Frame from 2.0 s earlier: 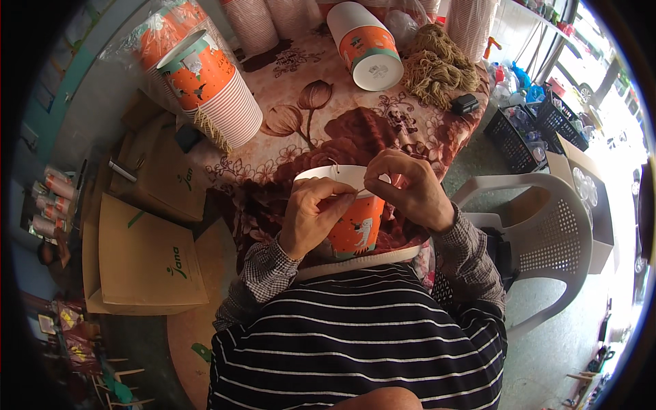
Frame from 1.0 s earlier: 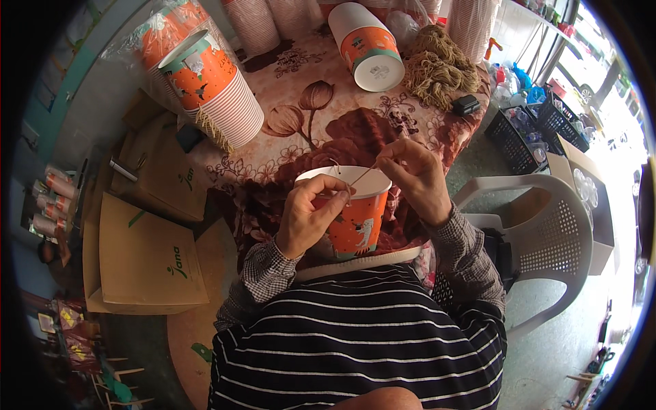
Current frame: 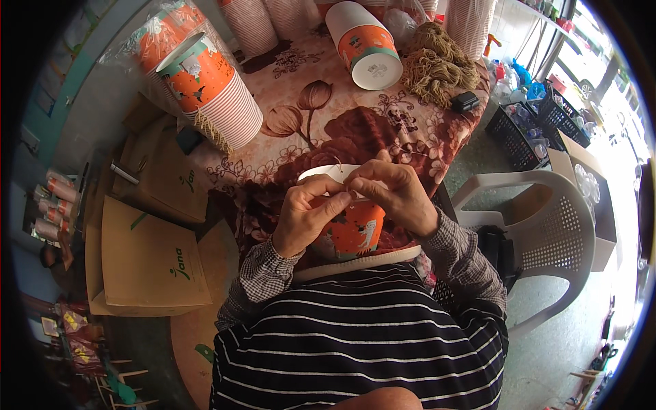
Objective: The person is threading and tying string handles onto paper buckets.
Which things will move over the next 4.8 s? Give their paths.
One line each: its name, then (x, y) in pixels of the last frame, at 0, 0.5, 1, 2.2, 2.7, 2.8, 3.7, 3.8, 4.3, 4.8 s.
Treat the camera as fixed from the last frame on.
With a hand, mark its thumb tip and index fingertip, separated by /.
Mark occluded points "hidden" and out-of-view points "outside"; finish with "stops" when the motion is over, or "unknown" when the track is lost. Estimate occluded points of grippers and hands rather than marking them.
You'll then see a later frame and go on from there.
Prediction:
left hand: (350, 196)/(351, 196) (340, 187)/(343, 186) (343, 188)/(345, 184) (338, 186)/(345, 181) (337, 186)/(342, 185) (337, 186)/(341, 185) (333, 190)/(336, 189) (337, 188)/(338, 184) (340, 186)/(339, 186) (351, 189)/(345, 182)
right hand: (353, 191)/(355, 187) (356, 196)/(357, 189) (358, 196)/(358, 187) (352, 196)/(353, 187) (359, 183)/(358, 181) (360, 183)/(359, 182) (363, 169)/(362, 173) (362, 169)/(362, 174) (362, 171)/(362, 174) (358, 177)/(360, 174)

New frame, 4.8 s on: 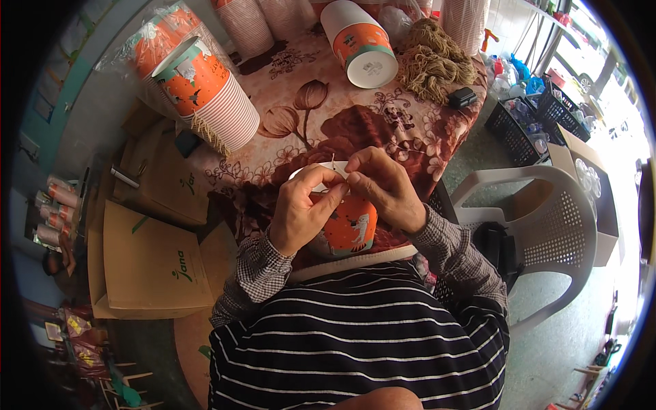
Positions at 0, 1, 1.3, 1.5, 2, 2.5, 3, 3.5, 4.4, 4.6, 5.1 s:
orange paper bucket: (343, 216) (344, 211) (346, 214) (344, 213) (346, 216) (344, 220) (345, 220) (331, 208) (286, 174) (291, 180) (305, 190)
twine string handle: (345, 178) (359, 178) (341, 191) (344, 191) (345, 184) (347, 185) (346, 190) (361, 212) (260, 164) (264, 159) (277, 179)
left hand: (346, 188)/(340, 182) (330, 192)/(328, 191) (332, 194)/(333, 191) (333, 193)/(333, 192) (347, 197)/(344, 185) (348, 196)/(342, 190) (343, 206)/(340, 201) (320, 235)/(323, 231) (232, 198)/(233, 188) (234, 198)/(237, 187) (241, 200)/(241, 191)
right hand: (352, 177)/(355, 173) (384, 153)/(383, 149) (359, 186)/(351, 179) (358, 192)/(350, 189) (360, 195)/(358, 185) (361, 192)/(359, 178) (364, 199)/(363, 191) (395, 182)/(396, 177) (377, 193)/(365, 166) (370, 191)/(364, 169) (369, 169)/(367, 173)

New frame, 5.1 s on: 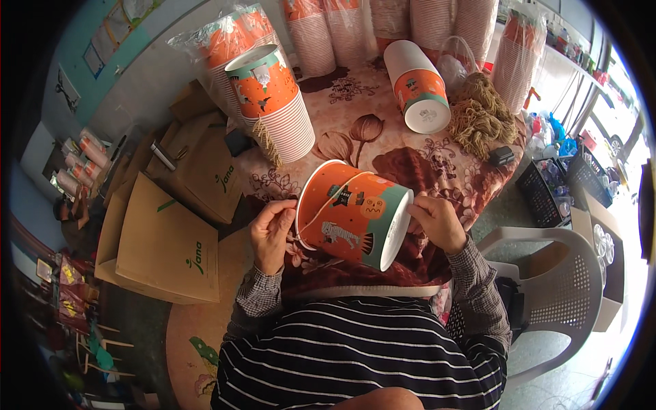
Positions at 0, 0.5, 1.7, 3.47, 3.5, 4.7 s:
orange paper bucket: (354, 215) (348, 183) (255, 76) (262, 83) stops
twine string handle: (330, 200) (319, 165) (269, 101) (272, 108) (272, 108) hidden
left hand: (294, 211)/(295, 202) (286, 163)/(287, 160) (232, 102)/(232, 103) (269, 50)/(262, 48) (270, 50)/(264, 48) (322, 258)/(323, 243)
right hand: (412, 209)/(409, 212) (424, 198)/(421, 180) (406, 235)/(401, 221) (403, 254)/(399, 241) (403, 255)/(399, 242) (399, 263)/(397, 259)

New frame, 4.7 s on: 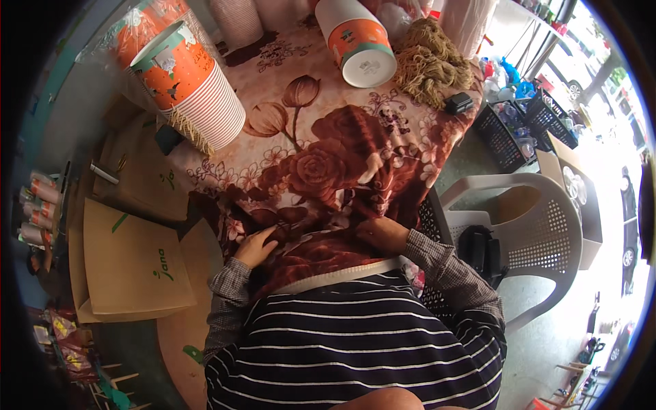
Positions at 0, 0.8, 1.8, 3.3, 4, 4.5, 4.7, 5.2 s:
orange paper bucket: (363, 52) (363, 52) (358, 75) (294, 150) (278, 123) stops
stack of nested paper buckets: (344, 19) (344, 19) (346, 25) (347, 52) stops
twine string handle: hidden hidden hidden hidden (381, 127) (375, 174) (374, 178) (371, 189)
left hand: (279, 242)/(277, 225) (280, 243)/(278, 226) (346, 44)/(343, 33) (239, 137)/(246, 131) (226, 122)/(226, 114) (320, 239)/(316, 225) (338, 244)/(337, 238) (318, 228)/(320, 243)
right hand: (362, 233)/(358, 229) (388, 56)/(390, 50) (383, 93)/(389, 75) (400, 120)/(397, 114) (364, 186)/(361, 183) (345, 231)/(344, 224) (358, 208)/(351, 210) (341, 232)/(330, 225)

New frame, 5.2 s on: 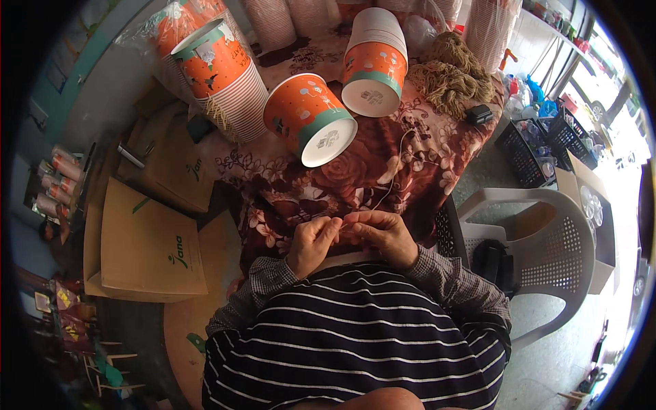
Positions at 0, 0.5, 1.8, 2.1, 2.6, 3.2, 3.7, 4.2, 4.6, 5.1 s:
orange paper bucket: (310, 119) (310, 119) (301, 132) (322, 203) (339, 223) (341, 217) (335, 215) (321, 212) (302, 214) (306, 213)
twine string handle: (390, 188) (392, 185) (394, 171) (393, 180) (397, 177) (400, 176) (395, 176) (388, 187) (384, 188) (385, 182)
left hand: (336, 220)/(336, 235) (344, 232)/(340, 226) (276, 162)/(276, 155) (295, 184)/(293, 172) (326, 205)/(330, 198) (328, 198)/(329, 191) (310, 192)/(319, 189) (270, 183)/(276, 182) (258, 209)/(264, 201) (287, 205)/(290, 194)
right hand: (358, 225)/(348, 218) (355, 235)/(355, 225) (377, 212)/(376, 209) (389, 214)/(388, 209) (377, 220)/(378, 213) (383, 212)/(383, 214) (376, 223)/(379, 218) (358, 252)/(356, 247) (351, 257)/(351, 250) (355, 230)/(355, 225)

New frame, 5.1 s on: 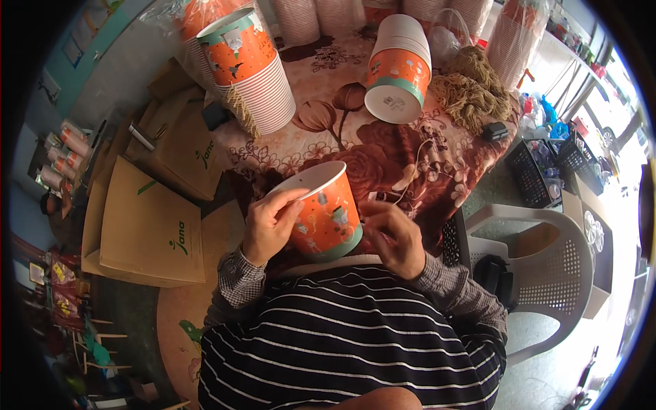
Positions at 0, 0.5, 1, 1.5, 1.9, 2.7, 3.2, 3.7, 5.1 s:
orange paper bucket: (321, 211) (352, 216) (355, 219) (355, 219) (355, 220) (368, 218) (368, 220) (364, 220) (372, 221)
twine string handle: (404, 189) (415, 185) (413, 184) (414, 184) (411, 188) (418, 172) (398, 193) (373, 197) (389, 203)
left hand: (304, 201)/(308, 190) (349, 202)/(353, 191) (354, 206)/(359, 195) (363, 214)/(359, 205) (356, 192)/(352, 191) (380, 204)/(388, 185) (379, 202)/(377, 195) (369, 194)/(367, 193) (383, 211)/(383, 205)
right hand: (369, 232)/(370, 228) (381, 222)/(385, 216) (379, 223)/(382, 217) (378, 221)/(379, 208) (386, 211)/(382, 194) (391, 205)/(384, 198) (409, 194)/(408, 181) (379, 211)/(383, 196) (396, 214)/(395, 204)

